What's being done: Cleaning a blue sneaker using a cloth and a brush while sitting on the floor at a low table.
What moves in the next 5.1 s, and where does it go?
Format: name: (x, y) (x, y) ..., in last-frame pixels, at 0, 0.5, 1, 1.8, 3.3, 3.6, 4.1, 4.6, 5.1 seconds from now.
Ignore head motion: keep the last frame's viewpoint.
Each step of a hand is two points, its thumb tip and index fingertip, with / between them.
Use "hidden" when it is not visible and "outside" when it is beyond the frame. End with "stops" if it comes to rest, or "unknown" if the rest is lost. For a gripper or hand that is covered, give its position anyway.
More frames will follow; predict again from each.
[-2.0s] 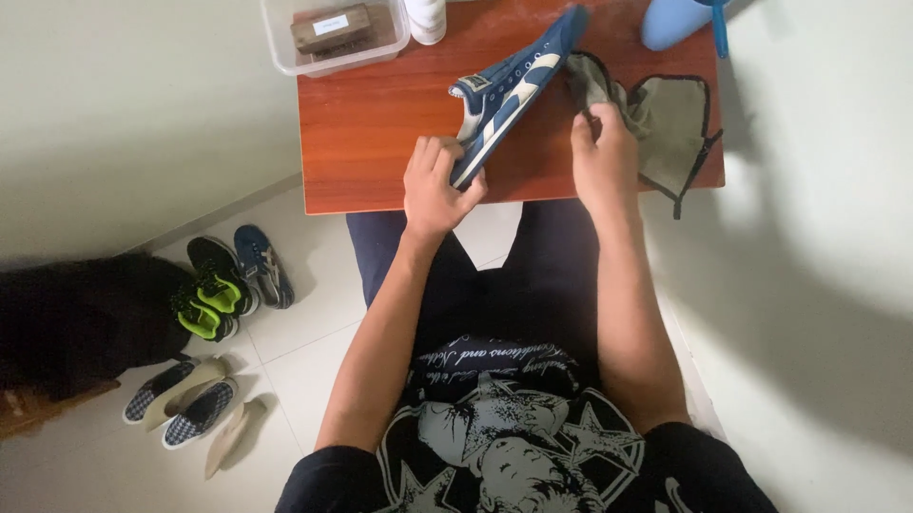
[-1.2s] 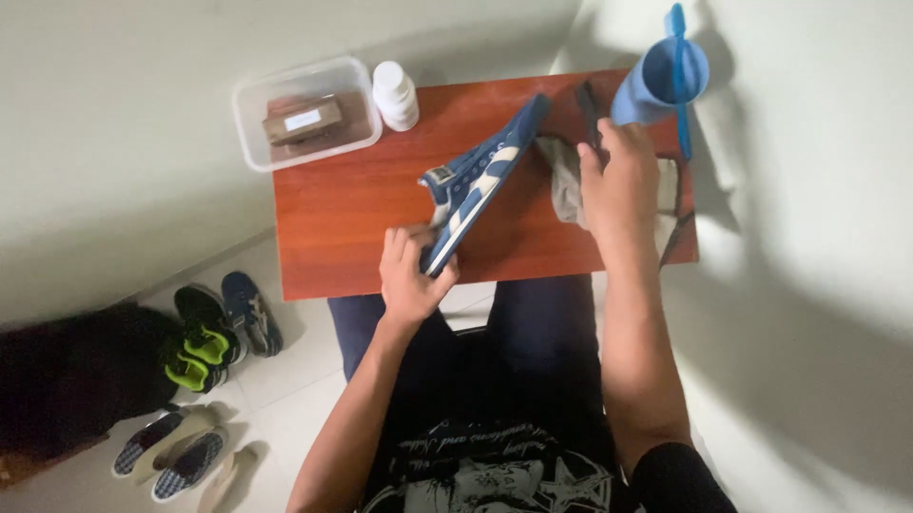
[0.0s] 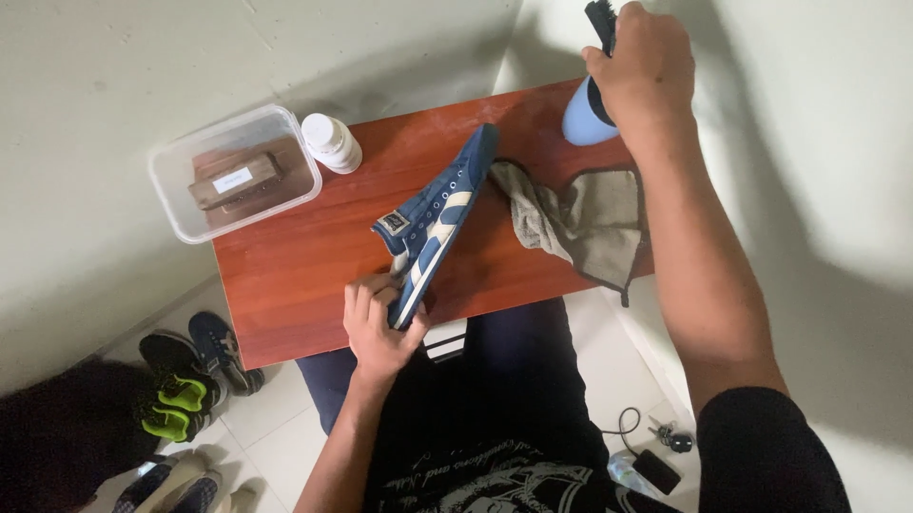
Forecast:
grey-beige cloth with black trim: (582, 222) (582, 222) (601, 230) (599, 235) (530, 251) (321, 283) (171, 249) hidden hidden
slim black cleaning brush: (609, 57) (627, 80) stops
left hand: (422, 303)/(399, 295) (422, 298)/(402, 295) (423, 296)/(401, 293) (429, 298)/(403, 293) (408, 325)/(388, 295) (281, 375)/(242, 246) (154, 249)/(147, 224) (116, 203)/(194, 153) (90, 134)/(166, 135)
right hand: (596, 49)/(622, 44) (526, 187)/(546, 170) (524, 203)/(531, 192) (511, 204)/(529, 194) (541, 268)/(523, 256) (368, 292)/(320, 274) (187, 261)/(203, 173) (124, 172)/(180, 207) (104, 136)/(183, 179)

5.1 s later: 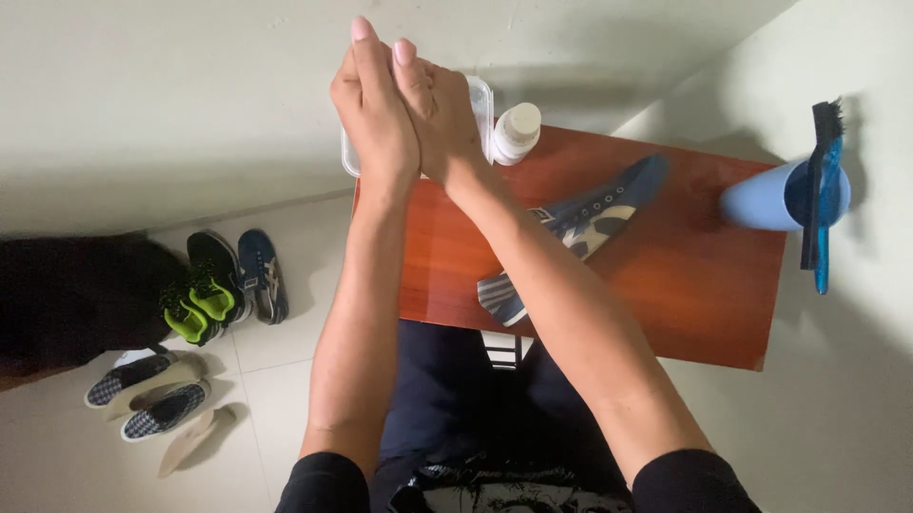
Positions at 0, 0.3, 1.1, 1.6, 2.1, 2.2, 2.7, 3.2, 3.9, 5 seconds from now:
grey-beige cloth with black trim: hidden hidden hidden hidden (403, 77) (397, 71) (379, 93) (464, 145) (703, 293) (751, 312)
left hand: (374, 44)/(418, 69) (367, 32)/(404, 71) (356, 27)/(389, 71) (350, 37)/(367, 70) (350, 69)/(378, 19) (343, 76)/(363, 34) (346, 81)/(354, 79) (413, 157)/(415, 115) (716, 288)/(703, 272) (766, 260)/(806, 208)
right hand: (400, 54)/(401, 114) (405, 56)/(409, 116) (401, 72)/(402, 113) (383, 83)/(398, 98) (423, 52)/outside (427, 41)/outside (401, 110)/(407, 53) (499, 172)/(510, 94) (706, 307)/(734, 282) (828, 205)/(834, 199)

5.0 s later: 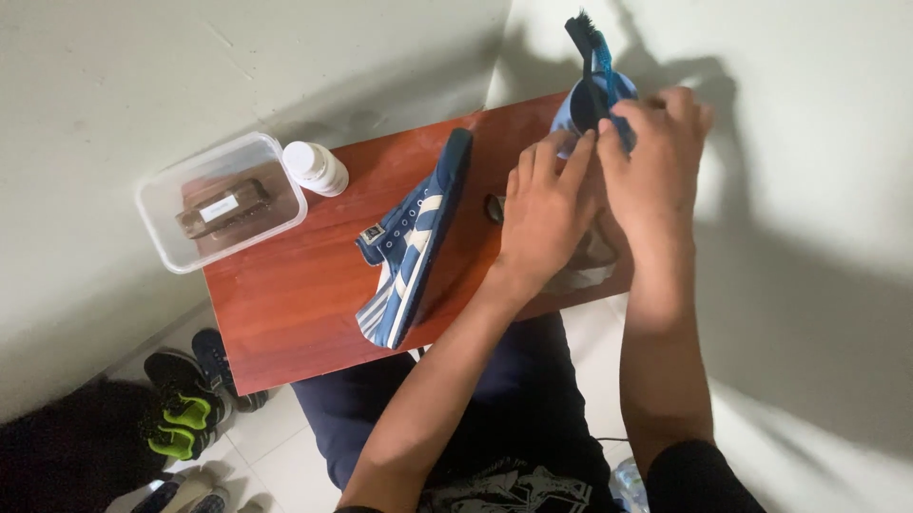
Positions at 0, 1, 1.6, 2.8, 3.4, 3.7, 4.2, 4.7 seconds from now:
grey-beige cloth with black trim: (592, 251) (567, 199) (553, 227) stops
slim black cleaning brush: (591, 97) (602, 154) (491, 281) (496, 231) (460, 301) (453, 311) stops
left hand: (591, 194)/(589, 135) (590, 257)/(584, 231) (455, 379)/(448, 387) (514, 363)/(521, 320) (460, 372)/(457, 333) (450, 376)/(445, 344) (417, 395)/(400, 358) (404, 387)/(389, 360)
right hand: (608, 124)/(612, 115) (616, 206)/(627, 162) (492, 285)/(518, 288) (490, 246)/(509, 234) (459, 318)/(477, 294) (452, 332)/(467, 307) (452, 337)/(471, 306) (462, 332)/(479, 305)

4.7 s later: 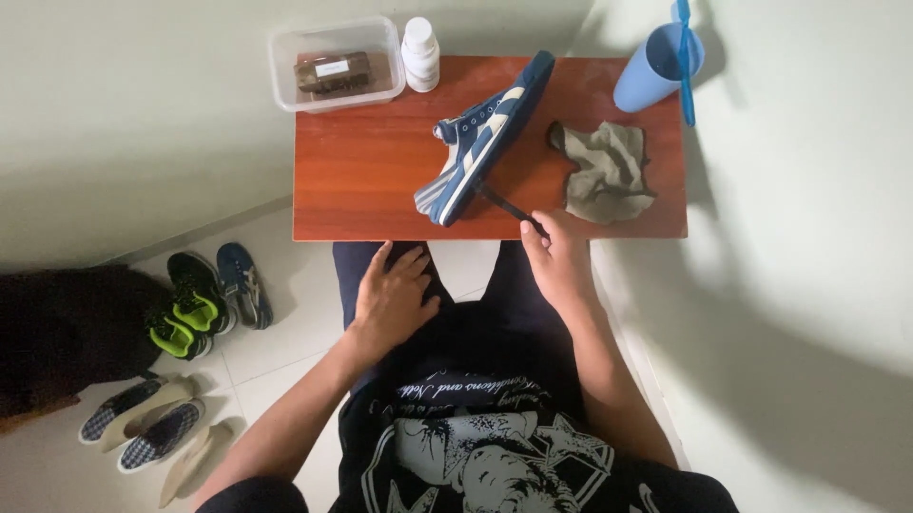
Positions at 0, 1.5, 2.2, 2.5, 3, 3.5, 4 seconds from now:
slim black cleaning brush: (515, 212) (523, 166) (525, 167) (523, 172) (525, 167) (512, 182) (496, 193)
left hand: (437, 301)/(426, 279) (460, 189)/(456, 164) stops
right hand: (522, 221)/(534, 216) (528, 172)/(533, 174) (529, 176)/(534, 174) (528, 177)/(531, 177) (533, 172)/(535, 175) (520, 184)/(523, 188) (507, 196)/(502, 198)

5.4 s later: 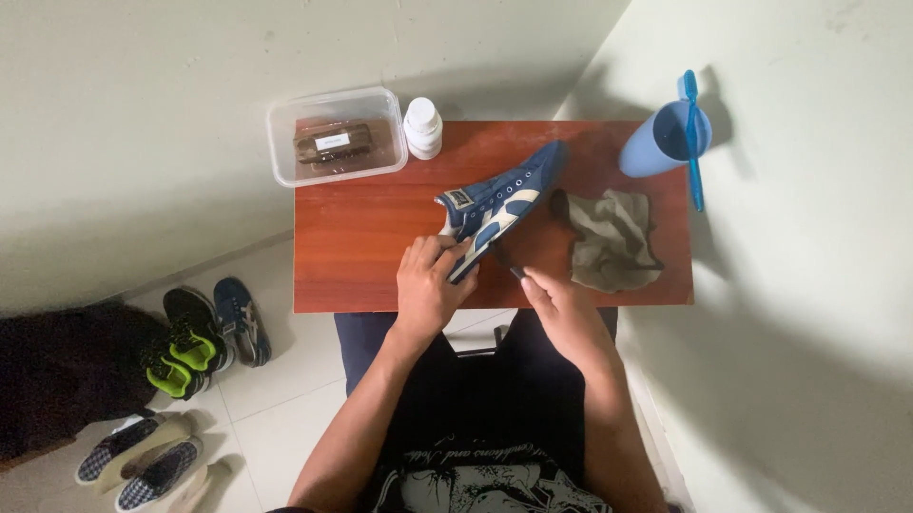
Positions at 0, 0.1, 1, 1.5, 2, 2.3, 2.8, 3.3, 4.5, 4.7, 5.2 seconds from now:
slim black cleaning brush: (514, 268) (529, 263) (528, 264) (534, 260) (540, 251) (514, 275) (510, 277) (511, 275) (548, 246) (518, 261) (509, 268)
right hand: (523, 282)/(524, 274) (536, 267)/(537, 264) (536, 269)/(536, 268) (538, 266)/(539, 262) (550, 259)/(550, 255) (526, 280)/(521, 275) (520, 280)/(517, 274) (524, 280)/(520, 276) (554, 252)/(554, 250) (527, 272)/(526, 272) (516, 278)/(518, 273)

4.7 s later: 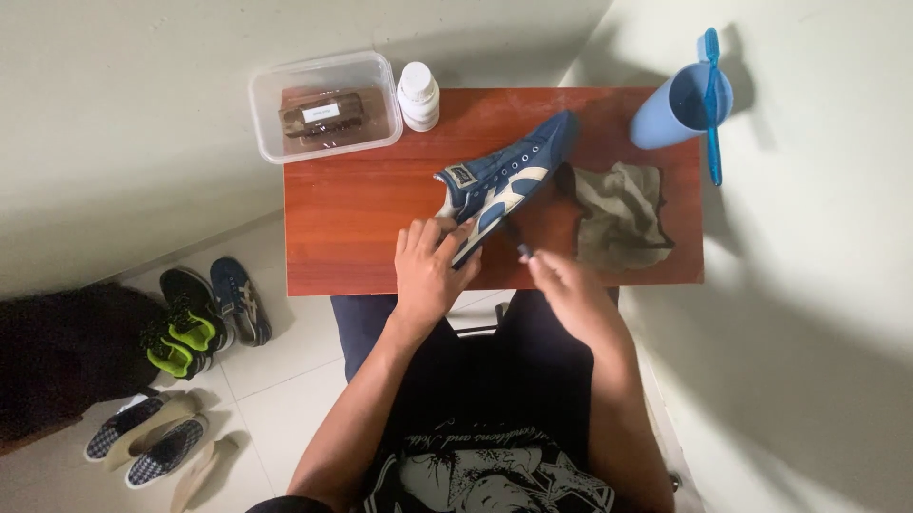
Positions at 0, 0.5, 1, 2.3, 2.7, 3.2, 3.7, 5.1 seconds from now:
slim black cleaning brush: (521, 247) (512, 254) (512, 255) (545, 231) (548, 229) (534, 237) (520, 247) (520, 239)
right hand: (530, 259)/(529, 258) (519, 265)/(520, 259) (519, 261)/(518, 261) (560, 241)/(544, 251) (562, 235)/(548, 252) (550, 246)/(539, 257) (535, 257)/(525, 267) (529, 245)/(533, 236)

